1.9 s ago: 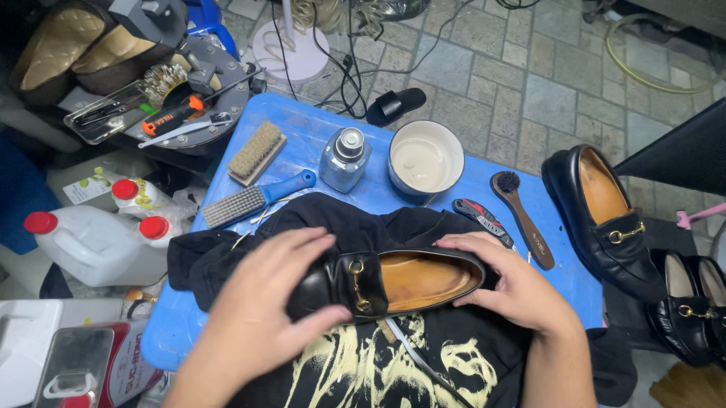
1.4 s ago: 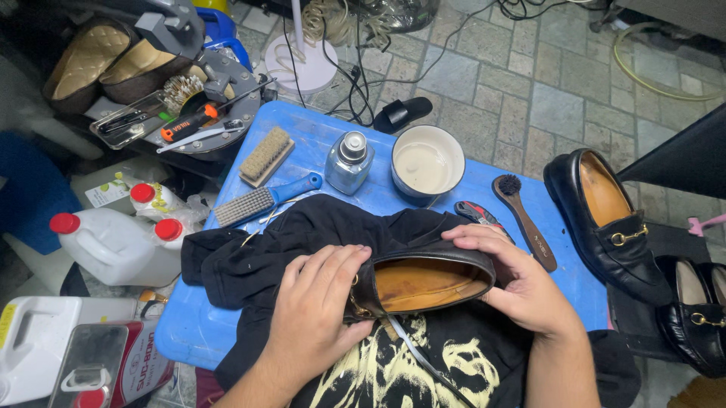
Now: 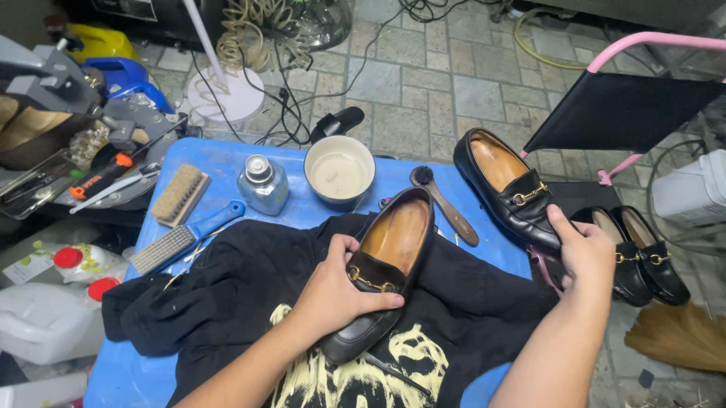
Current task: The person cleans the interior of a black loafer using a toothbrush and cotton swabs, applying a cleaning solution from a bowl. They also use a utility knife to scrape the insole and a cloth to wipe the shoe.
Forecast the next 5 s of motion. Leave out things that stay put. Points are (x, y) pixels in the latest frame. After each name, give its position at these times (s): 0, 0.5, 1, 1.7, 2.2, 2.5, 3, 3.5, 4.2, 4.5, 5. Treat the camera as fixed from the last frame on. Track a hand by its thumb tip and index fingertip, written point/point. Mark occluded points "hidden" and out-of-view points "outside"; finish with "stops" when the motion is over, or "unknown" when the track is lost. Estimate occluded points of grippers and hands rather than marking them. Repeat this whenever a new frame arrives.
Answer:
black loafer with gold buckle: (380, 272) (390, 285) (394, 274) (404, 260) (389, 264) (386, 265) (387, 264) (386, 262) (514, 212) (497, 207) (484, 214)
black loafer with gold buckle: (513, 190) (529, 160) (294, 245) (326, 264) (319, 269) (315, 267) (316, 263) (313, 263) (327, 302) (315, 302) (306, 314)
white and black toothbrush: (397, 373) (397, 373) (397, 373) (397, 373) (397, 373) (397, 373) (397, 373) (397, 373) (397, 373) (397, 373) (375, 353)
left hand: (399, 301)/(356, 247) (396, 292)/(367, 246) (301, 255)/(280, 193) (329, 292)/(323, 211) (292, 301)/(286, 193) (250, 270)/(278, 189) (240, 260)/(284, 185) (234, 266)/(278, 185) (306, 279)/(328, 214) (305, 261)/(345, 231) (314, 259)/(334, 235)
right hand: (552, 212)/(556, 225) (549, 219)/(561, 188) (452, 249)/(437, 237) (431, 221)/(429, 187) (466, 218)/(425, 174) (475, 223)/(417, 179) (485, 216)/(417, 177) (464, 208)/(417, 177) (510, 150)/(504, 152) (500, 148)/(508, 148) (392, 367)/(392, 349)

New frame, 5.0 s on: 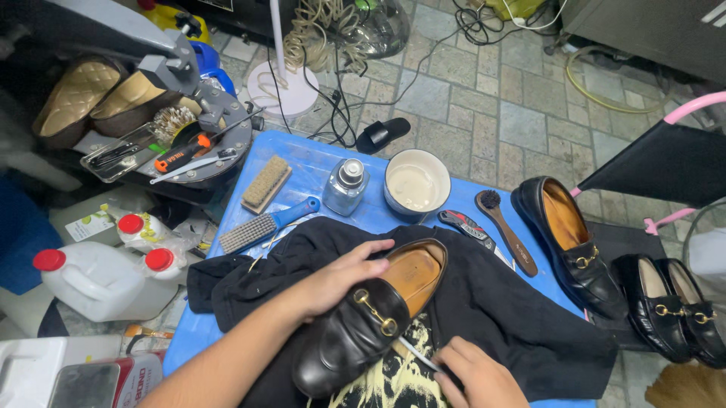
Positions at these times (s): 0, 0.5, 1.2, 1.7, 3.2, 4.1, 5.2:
black loafer with gold buckle: (372, 315) (389, 312) (404, 327) (399, 331) (400, 331) (396, 331) (376, 332)
white and black toothbrush: (429, 363) (470, 316) (452, 328) (458, 332) (451, 329) (497, 313) (478, 228)
left hand: (384, 262)/(394, 240) (403, 312)/(369, 238) (413, 280)/(414, 240) (413, 281)/(416, 236) (414, 281)/(418, 238) (416, 281)/(418, 235) (387, 255)/(384, 229)
right hand: (436, 378)/(437, 360) (492, 343)/(488, 320) (446, 360)/(442, 344) (451, 346)/(448, 337) (440, 339)/(444, 331) (519, 330)/(512, 320) (490, 229)/(482, 223)

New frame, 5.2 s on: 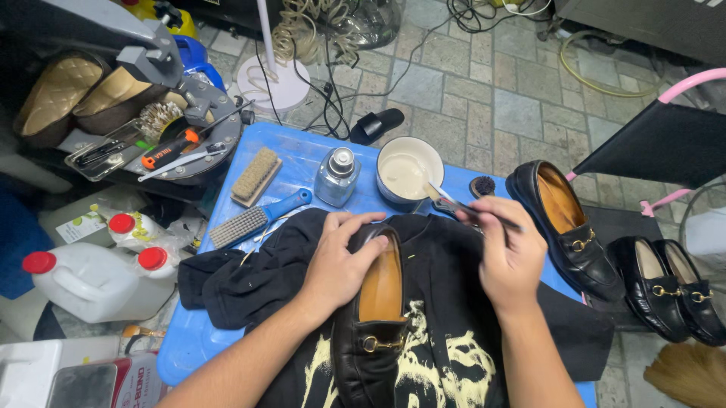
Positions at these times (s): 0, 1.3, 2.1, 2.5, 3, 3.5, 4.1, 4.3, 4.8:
white and black toothbrush: (467, 210) (400, 282) (399, 280) (404, 274) (428, 298) (410, 276) (409, 271) (422, 282) (412, 280)
left hand: (384, 245)/(380, 220) (364, 222)/(364, 225) (365, 226)/(362, 225) stops
right hand: (487, 216)/(479, 209) (417, 317)/(413, 297) (425, 315)/(416, 293) (431, 304)/(421, 293) (441, 311)/(429, 305) (440, 299)/(432, 294) (441, 292)/(433, 287) (447, 294)/(434, 290) (443, 304)/(423, 291)

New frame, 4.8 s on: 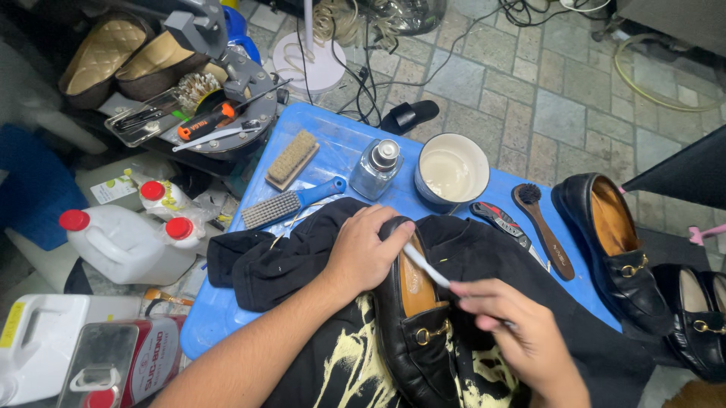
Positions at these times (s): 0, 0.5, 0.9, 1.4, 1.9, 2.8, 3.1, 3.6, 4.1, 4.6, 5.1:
black loafer with gold buckle: (414, 318) (413, 317) (412, 320) (415, 321) (414, 329) (411, 343) (408, 343) stops
white and black toothbrush: (451, 286) (449, 282) (469, 284) (455, 269) (482, 326) hidden hidden hidden hidden (457, 281) (457, 281)
black cloth with yellow print: (411, 323) (411, 323) (411, 323) (411, 323) (411, 323) (372, 318) (369, 319) (372, 316) stops
left hand: (410, 226)/(402, 224) (411, 227)/(402, 227) (409, 229)/(401, 228) (410, 229)/(399, 230) (422, 233)/(414, 235) (447, 245)/(433, 247) stops
right hand: (481, 314)/(462, 299) (481, 315)/(469, 302) (515, 289)/(497, 290) (488, 287)/(473, 285) (498, 381)/(508, 357) (449, 321)/(437, 286) (443, 334)/(430, 309) (451, 367)/(418, 364) (436, 341)/(437, 289) (463, 354)/(444, 336) (445, 323)/(438, 280)

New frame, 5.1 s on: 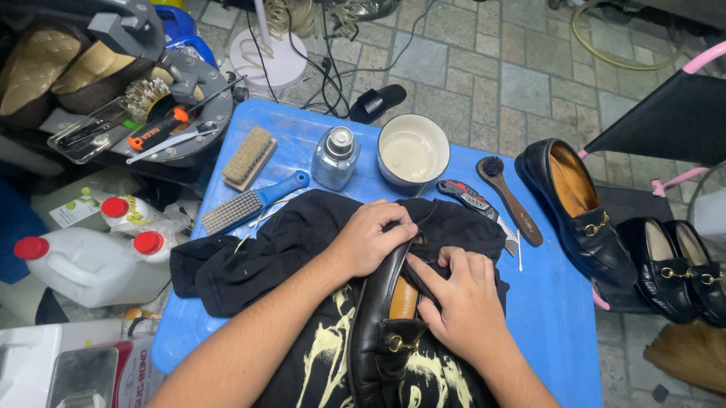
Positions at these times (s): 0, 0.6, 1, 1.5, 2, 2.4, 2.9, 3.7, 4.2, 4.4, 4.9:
black loafer with gold buckle: (386, 323) (387, 322) (386, 319) (378, 310) (371, 282) (361, 303) (386, 273) (399, 251) (422, 248) (423, 249) (414, 251)
white and black toothbrush: (430, 259) (430, 259) (430, 259) (450, 282) (498, 265) (487, 215) (468, 170) (514, 181) (441, 295) (439, 308) (448, 286)
black cloth with yellow print: (354, 304) (354, 304) (394, 302) (404, 311) stops
left hand: (413, 229)/(406, 233) (417, 229)/(405, 232) (417, 229)/(412, 230) (384, 228)/(415, 210) (310, 271)/(301, 231) (321, 310)/(324, 275) (349, 280)/(363, 248) (387, 253)/(388, 200) (416, 256)/(422, 214) (414, 261)/(424, 216) (407, 256)/(417, 217)
right hand: (424, 302)/(412, 260) (457, 326)/(432, 301) (571, 286)/(610, 277) (455, 301)/(461, 286) (502, 282)/(499, 267) (492, 243)/(500, 227) (469, 178)/(480, 164) (558, 197)/(549, 189) (470, 329)/(467, 325) (476, 322)/(468, 323) (482, 295)/(473, 290)

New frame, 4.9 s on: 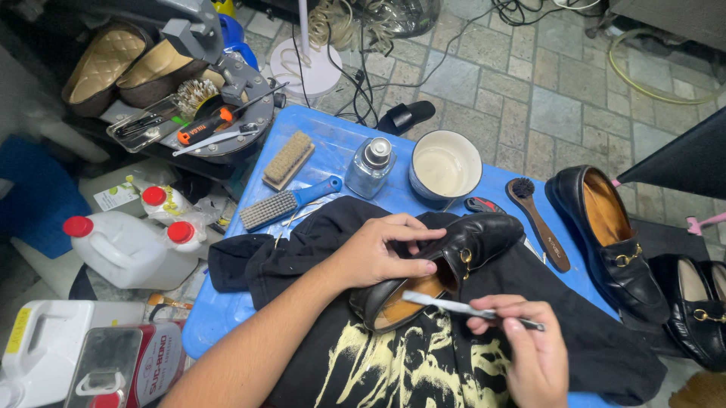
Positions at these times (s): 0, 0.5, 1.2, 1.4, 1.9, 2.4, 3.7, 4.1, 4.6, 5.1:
white and black toothbrush: (470, 309) (440, 322) (482, 297) (445, 313) (444, 313) (439, 309) (435, 315) (448, 314) (479, 319) (439, 329)
left hand: (431, 274)/(444, 236) (432, 275)/(442, 243) (431, 263)/(440, 233) (432, 270)/(441, 238) (431, 270)/(441, 241) (429, 268)/(440, 241) (430, 277)/(444, 246) (429, 281)/(443, 250) (431, 285)/(442, 237) (432, 277)/(443, 240)
right hand: (503, 322)/(494, 316) (488, 321)/(482, 316) (488, 309)/(503, 305) (469, 315)/(482, 307) (467, 315)/(483, 309) (465, 311)/(479, 304) (463, 317)/(476, 310) (470, 314)/(479, 311) (490, 330)/(507, 334) (465, 328)/(481, 325)

